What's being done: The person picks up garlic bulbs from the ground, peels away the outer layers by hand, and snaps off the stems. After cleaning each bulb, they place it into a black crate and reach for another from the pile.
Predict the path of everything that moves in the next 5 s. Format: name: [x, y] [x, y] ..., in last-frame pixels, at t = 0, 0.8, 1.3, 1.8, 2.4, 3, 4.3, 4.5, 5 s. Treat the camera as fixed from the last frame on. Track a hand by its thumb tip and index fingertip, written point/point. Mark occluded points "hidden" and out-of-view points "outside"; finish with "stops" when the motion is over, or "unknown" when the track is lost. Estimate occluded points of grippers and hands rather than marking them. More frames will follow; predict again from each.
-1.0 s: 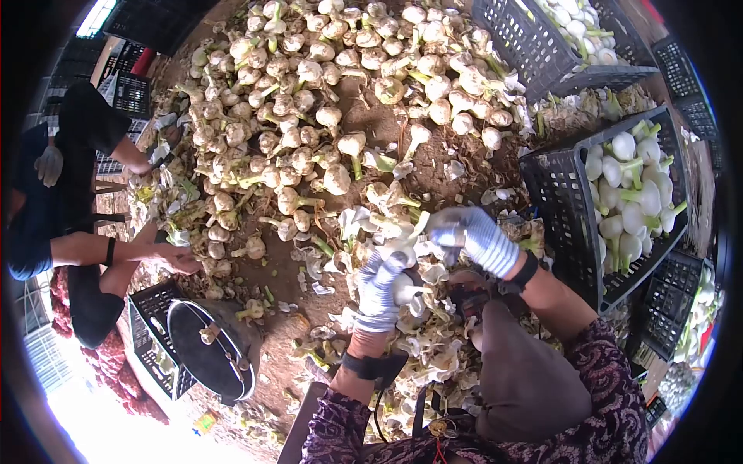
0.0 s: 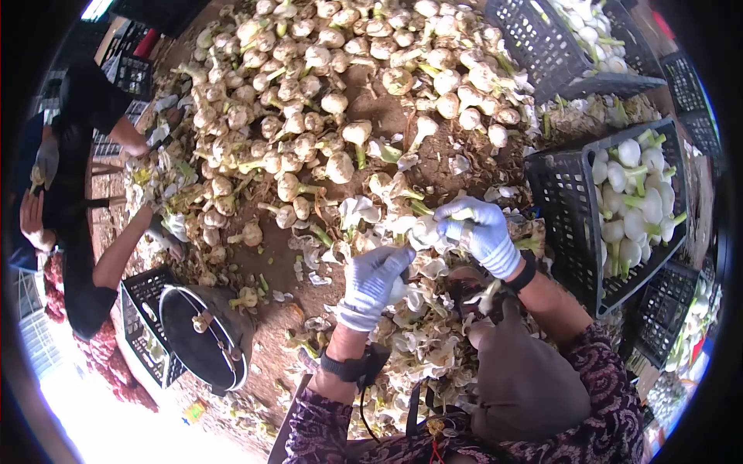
peeled white garlic bulb: [394, 289] [397, 279] [391, 271] [386, 263] [593, 29] hidden hidden hidden hidden
peeled white garlic bulb: [424, 233] [418, 236] [442, 218] [438, 232] hidden hidden hidden hidden hidden
large garlic bulb with thick green stem: hidden hidden hidden hidden hidden [482, 88] [409, 231] [413, 236] [403, 246]
left hand: [409, 252]/[412, 264] [409, 246]/[412, 252] [398, 262]/[394, 269] [373, 224]/[385, 229] [414, 282]/[401, 262] [418, 290]/[414, 269] [413, 257]/[421, 224] [410, 260]/[428, 230] [433, 268]/[392, 215]
right hand: [443, 229]/[440, 217] [433, 247]/[424, 238] [464, 199]/[450, 207] [457, 214]/[449, 215] [617, 59]/[602, 36] [477, 101]/[487, 85] [424, 218]/[418, 219] [433, 224]/[421, 217] [423, 227]/[419, 231]

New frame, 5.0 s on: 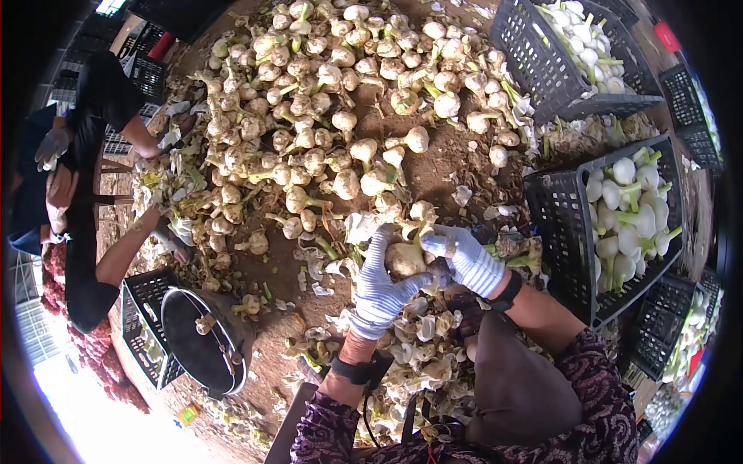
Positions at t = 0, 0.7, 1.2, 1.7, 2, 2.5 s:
left hand: [432, 280]/[396, 229] [401, 276]/[382, 235] [379, 259]/[390, 244] [418, 270]/[389, 239] [392, 253]/[394, 235] [383, 258]/[402, 240]
right hand: [424, 241]/[421, 245] [433, 258]/[423, 242] [426, 261]/[417, 243] [427, 251]/[416, 243] [433, 256]/[424, 243] [433, 250]/[427, 229]

